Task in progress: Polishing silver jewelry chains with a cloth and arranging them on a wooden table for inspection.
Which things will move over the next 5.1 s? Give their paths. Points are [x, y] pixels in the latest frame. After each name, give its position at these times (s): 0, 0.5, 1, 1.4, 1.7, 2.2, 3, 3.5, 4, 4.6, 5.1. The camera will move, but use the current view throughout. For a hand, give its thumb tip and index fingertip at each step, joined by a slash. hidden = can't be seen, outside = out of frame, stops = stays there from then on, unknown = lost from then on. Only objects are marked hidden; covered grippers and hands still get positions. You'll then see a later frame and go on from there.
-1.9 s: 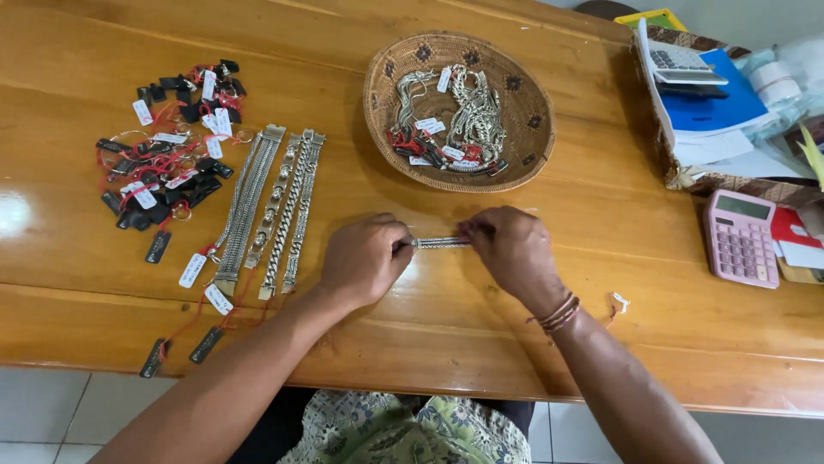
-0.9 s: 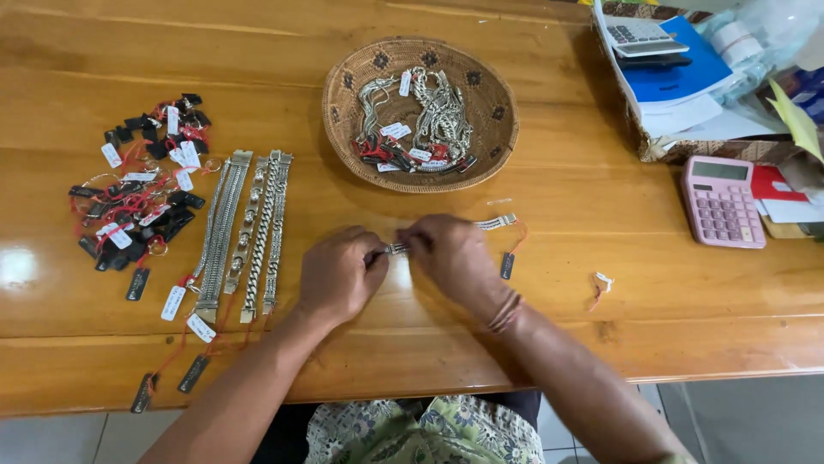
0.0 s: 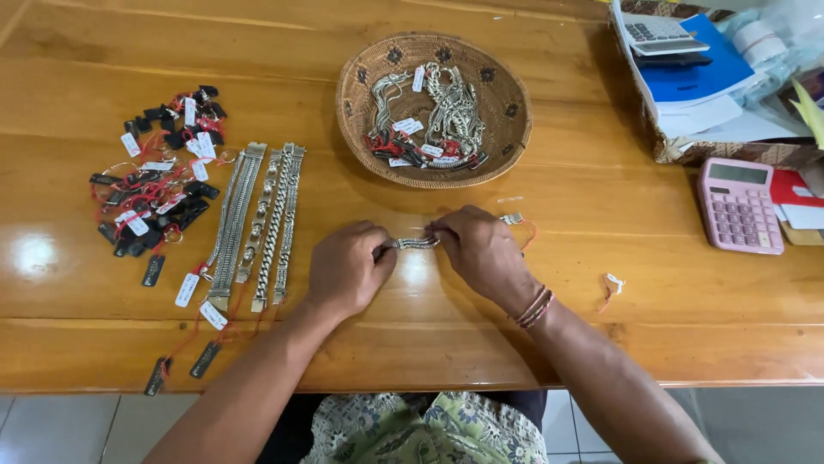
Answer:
silver chain bracelet with tags: [431, 241] [443, 235] [454, 231] [459, 229] [454, 229] [457, 229] [452, 226] [443, 235] [435, 237] [450, 234] [460, 229]
small maroon polishing cloth: [433, 233] [457, 231] [471, 219] [498, 217] [484, 217] [513, 207] [428, 236] [456, 232] [444, 230] [468, 223] [495, 215]
right hand: [441, 234]/[436, 230] [460, 222]/[459, 219] [476, 219]/[473, 213] [496, 217]/[493, 213] [484, 222]/[484, 218] [521, 215]/[516, 209] [432, 241]/[430, 240] [460, 230]/[457, 229] [451, 245]/[446, 224] [473, 229]/[470, 229] [493, 221]/[495, 217]

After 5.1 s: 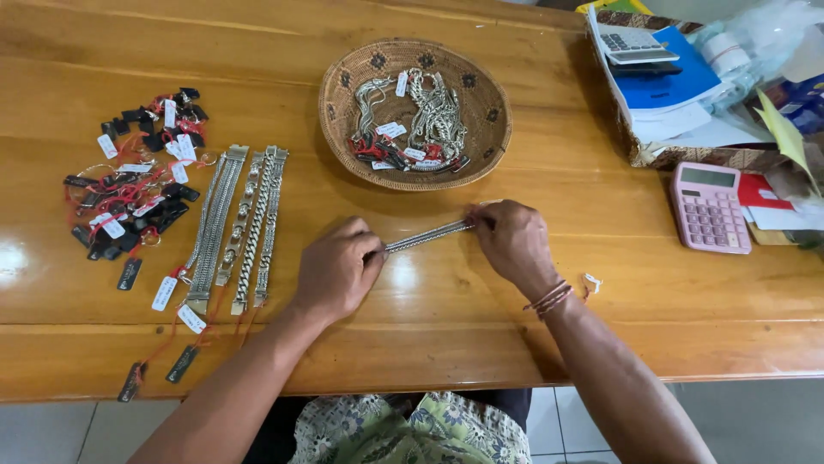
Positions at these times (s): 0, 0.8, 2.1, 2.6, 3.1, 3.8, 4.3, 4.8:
silver chain bracelet with tags: [442, 231] [441, 230] [431, 235] [427, 238] [433, 237] [434, 237] [429, 241] [413, 251]
small maroon polishing cloth: [476, 217] [486, 212] [455, 228] [462, 218] [464, 220] [486, 231] [477, 234] [412, 239]
left hand: [384, 256]/[376, 258] [381, 257]/[376, 259] [377, 264]/[373, 257] [375, 262]/[372, 219] [378, 263]/[378, 249] [374, 251]/[372, 251] [366, 255]/[364, 251] [381, 289]/[382, 265]
right hand: [474, 222]/[476, 218] [486, 220]/[483, 212] [456, 234]/[456, 234] [466, 223]/[468, 225] [463, 224]/[462, 217] [478, 235]/[489, 239] [481, 244]/[481, 239] [420, 241]/[417, 237]

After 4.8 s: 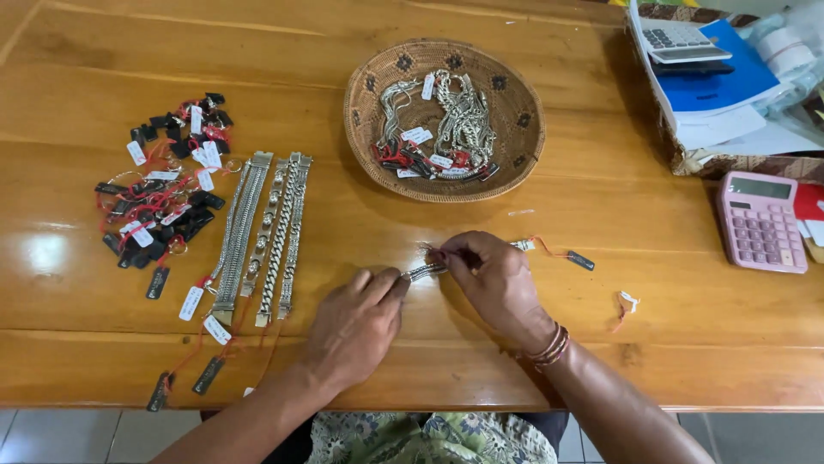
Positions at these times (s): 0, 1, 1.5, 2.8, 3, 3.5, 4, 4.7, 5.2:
silver chain bracelet with tags: [438, 267] [478, 250] [472, 253] [470, 262] [460, 238] [485, 263] [504, 256] [497, 277] [460, 239]
small maroon polishing cloth: [438, 255] [419, 264] [417, 272] [466, 237] [511, 211] [515, 197] [502, 184] [521, 189] [515, 232]
left hand: [403, 304]/[405, 279] [399, 308]/[404, 288] [401, 306]/[404, 289] [457, 212]/[470, 210] [455, 197]/[472, 205] [509, 211]/[538, 203] [519, 235]/[528, 249] [507, 233]/[520, 257] [476, 175]/[488, 167]
right hand: [446, 257]/[443, 253] [419, 267]/[415, 265] [418, 277]/[415, 275] [467, 234]/[461, 229] [511, 209]/[505, 205] [516, 191]/[507, 199] [508, 197]/[506, 202] [529, 189]/[510, 222] [513, 213]/[508, 198]

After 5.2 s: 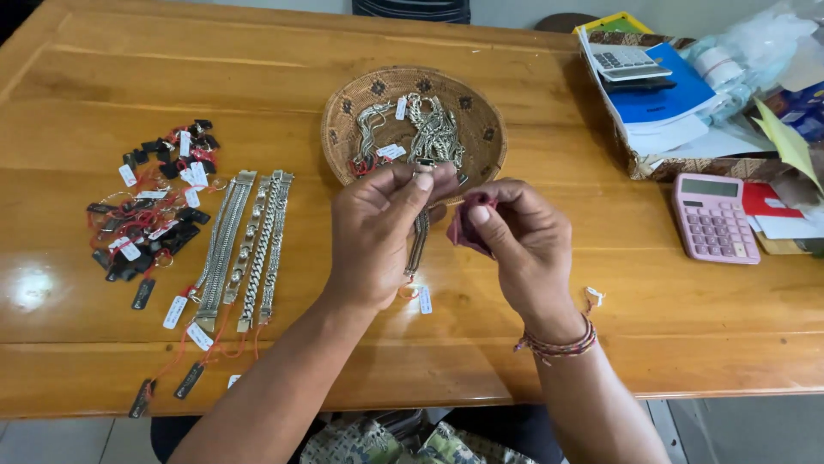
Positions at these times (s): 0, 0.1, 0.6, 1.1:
silver chain bracelet with tags: [420, 232] [425, 245] [434, 219] [446, 218]
small maroon polishing cloth: [469, 224] [451, 224] [431, 242] [444, 245]
left hand: [428, 173]/[441, 167] [443, 177]/[453, 178] [440, 172]/[453, 174] [443, 179]/[455, 184]
right hand: [466, 206]/[461, 195] [437, 210]/[443, 195] [427, 229]/[429, 222] [439, 224]/[436, 235]

